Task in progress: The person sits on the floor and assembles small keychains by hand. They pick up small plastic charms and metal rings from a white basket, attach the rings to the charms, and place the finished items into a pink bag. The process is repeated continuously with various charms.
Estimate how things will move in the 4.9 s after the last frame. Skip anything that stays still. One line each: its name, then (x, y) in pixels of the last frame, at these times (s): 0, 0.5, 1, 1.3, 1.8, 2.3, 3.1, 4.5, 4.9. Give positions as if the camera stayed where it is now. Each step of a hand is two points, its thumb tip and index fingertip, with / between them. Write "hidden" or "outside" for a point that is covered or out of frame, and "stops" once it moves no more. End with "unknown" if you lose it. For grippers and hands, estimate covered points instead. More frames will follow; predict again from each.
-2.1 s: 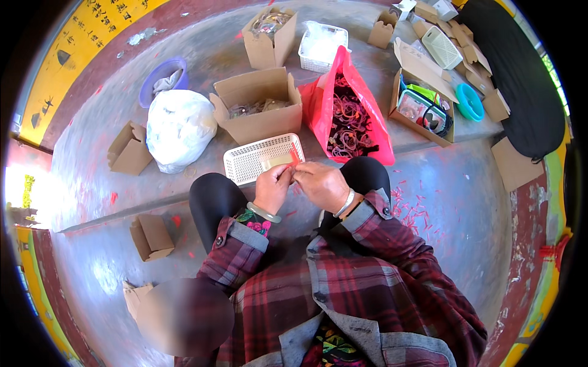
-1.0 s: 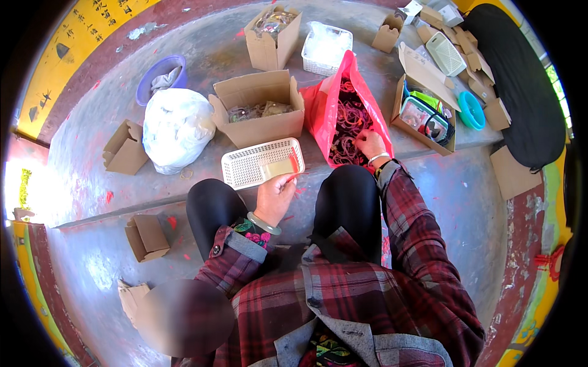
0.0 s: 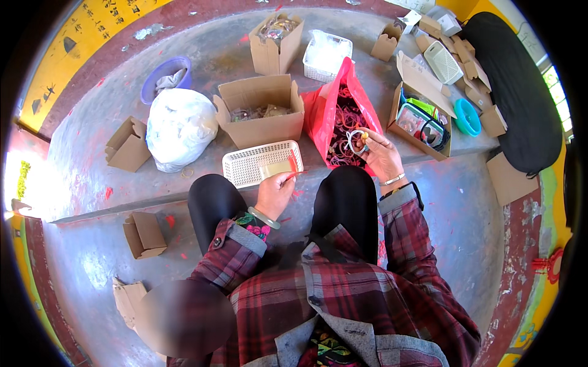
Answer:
small clear self-seal plastic bag: (291, 178) (291, 177) (290, 176) (292, 176) (296, 182) (301, 184) (303, 189) (298, 196) (300, 198)
cord loop with yellow bead charm: (356, 141) (358, 155) (347, 156) (318, 170) (300, 179) (310, 180) (305, 187) stops
left hand: (293, 180)/(293, 176) (292, 178)/(295, 173) (291, 176)/(295, 172) (294, 177)/(294, 173) (296, 181)/(298, 177) (299, 181)/(305, 180) stops
right hand: (368, 139)/(362, 130) (369, 146)/(360, 141) (353, 153)/(346, 145) (317, 172)/(314, 168) (306, 180)/(306, 179) (312, 180)/(308, 172) (312, 183)/(310, 180) (312, 190)/(306, 186) (312, 199)/(304, 195)

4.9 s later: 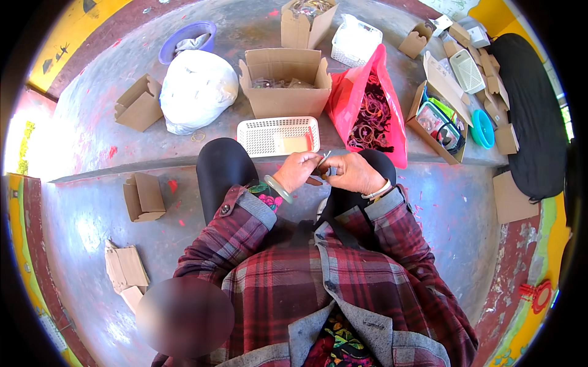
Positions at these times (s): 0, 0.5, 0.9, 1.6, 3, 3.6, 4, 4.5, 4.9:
small clear self-seal plastic bag: (316, 174) (317, 174) (317, 174) (316, 171) (318, 171) (317, 164) (317, 161) stops
red peel-off strip: hidden hidden hidden (318, 157) hidden (316, 150) (316, 147) (320, 143) (319, 142)
left hand: (319, 158)/(326, 161) (319, 158)/(325, 161) (318, 158)/(325, 160) (314, 155)/(321, 160) (318, 158)/(326, 160) (319, 157)/(324, 156) (314, 154)/(320, 151) (312, 150)/(316, 149) (314, 147)/(320, 146)
right hand: (329, 177)/(322, 172) (329, 181)/(320, 174) (327, 181)/(317, 176) (326, 177)/(317, 172) (326, 166)/(328, 164) (327, 159)/(327, 157) (327, 154)/(332, 139) (327, 152)/(326, 152) (327, 149)/(325, 150)

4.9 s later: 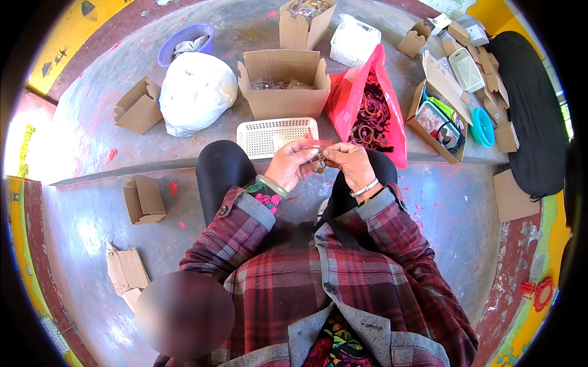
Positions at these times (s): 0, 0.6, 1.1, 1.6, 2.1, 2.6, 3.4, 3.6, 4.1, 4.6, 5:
small clear self-seal plastic bag: (318, 159) (317, 159) (311, 156) (311, 169) (314, 175) (309, 173) (310, 177) (311, 177) (311, 180) stops
cord loop with yellow bead charm: (319, 163) (318, 163) (313, 162) (313, 176) (317, 184) (309, 179) hidden hidden hidden hidden hidden
red peel-off strip: (319, 143) (317, 143) (307, 138) (307, 150) (309, 155) (309, 155) hidden hidden hidden hidden hidden
left hand: (313, 148)/(320, 147) (311, 150)/(317, 150) (301, 144)/(309, 142) (298, 156)/(309, 154) (299, 163)/(309, 158) (297, 164)/(308, 160) (309, 174)/(319, 175) (310, 174)/(317, 175) (307, 179)/(313, 176) (311, 184)/(315, 178) (311, 183)/(316, 177)
right hand: (327, 150)/(325, 151) (325, 150)/(323, 152) (318, 162)/(317, 166) (319, 174)/(314, 177) (322, 182)/(318, 189) (327, 171)/(322, 171) (318, 178)/(316, 167) (318, 178)/(316, 167) (319, 180)/(317, 174) (318, 180)/(319, 180) (319, 180)/(321, 180)

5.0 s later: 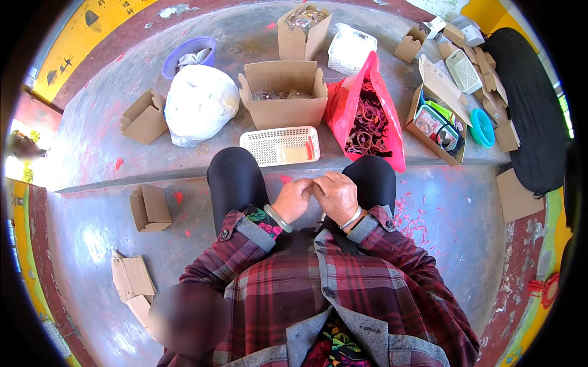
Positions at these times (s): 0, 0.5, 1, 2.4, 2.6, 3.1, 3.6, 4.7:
red peel-off strip: hidden hidden hidden hidden hidden (320, 176) (372, 156) hidden
left hand: (311, 189)/(316, 183) (311, 188)/(316, 182) (311, 188)/(317, 181) (312, 189)/(317, 181) (313, 187)/(318, 179) (312, 179)/(318, 180) (299, 171)/(309, 172) (299, 175)/(309, 177)
right hand: (318, 185)/(320, 185) (318, 185)/(319, 183) (318, 186)/(320, 184) (318, 187)/(322, 188) (319, 184)/(323, 184) (326, 173)/(325, 174) (386, 154)/(385, 153) (431, 224)/(434, 218)

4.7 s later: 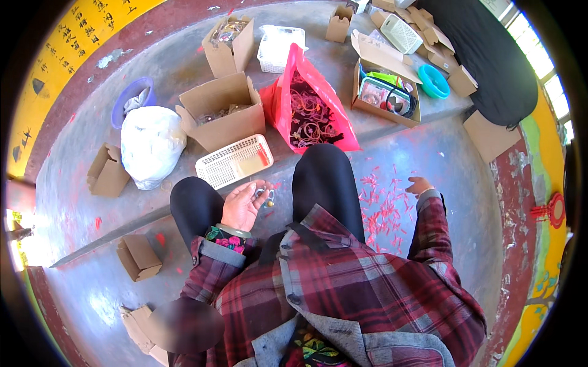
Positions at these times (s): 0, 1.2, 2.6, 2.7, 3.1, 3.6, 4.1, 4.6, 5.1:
small clear self-seal plastic bag: (264, 196) (274, 194) (276, 205) (276, 203) (268, 196) (275, 197) (275, 202) (267, 219) (271, 217)
cord loop with yellow bead charm: (264, 196) (276, 196) (277, 204) (278, 204) (269, 197) (275, 197) (275, 202) (267, 219) (271, 216)
left hand: (252, 185)/(262, 184) (260, 185)/(269, 181) (257, 187)/(270, 185) (260, 187)/(271, 186) (257, 184)/(265, 183) (259, 185)/(269, 184) (266, 193)/(271, 193) (257, 206)/(262, 204) (263, 204)/(264, 201)
right hand: (408, 191)/(409, 184) (280, 180)/(279, 180) (282, 188)/(277, 187) (282, 188)/(276, 187) (283, 175)/(278, 171) (279, 182)/(279, 186) (277, 189)/(277, 188) (274, 200)/(274, 198) (273, 204)/(274, 196)

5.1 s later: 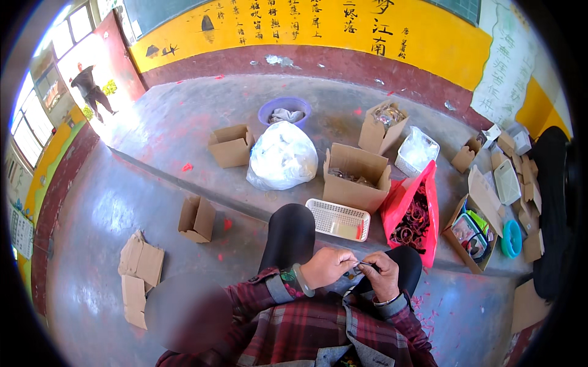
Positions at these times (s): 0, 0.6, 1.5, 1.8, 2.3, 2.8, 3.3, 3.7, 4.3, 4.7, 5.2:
small clear self-seal plastic bag: (353, 274) (351, 276) (351, 275) (348, 266) (352, 262) (354, 264) (353, 265) (342, 252) (379, 176) hidden hidden
cord loop with yellow bead charm: (354, 273) (351, 276) (350, 276) (349, 268) (353, 264) (355, 264) (355, 265) (343, 253) (380, 177) hidden hidden
left hand: (356, 262)/(356, 261) (350, 264)/(348, 268) (349, 261)/(347, 266) (344, 251)/(344, 256) (347, 243)/(351, 251) (354, 251)/(353, 256) (350, 251)/(352, 255) (332, 240)/(337, 241) (329, 238)/(335, 241) (332, 241)/(337, 245) (347, 269)/(341, 278)
right hand: (361, 267)/(365, 262) (361, 269)/(362, 268) (364, 266)/(364, 267) (379, 255)/(376, 260) (366, 254)/(362, 255) (365, 255)/(360, 257) (364, 255)/(360, 257) (352, 259)/(349, 261) (391, 183)/(390, 182) (382, 168)/(380, 170) (370, 203)/(369, 205)

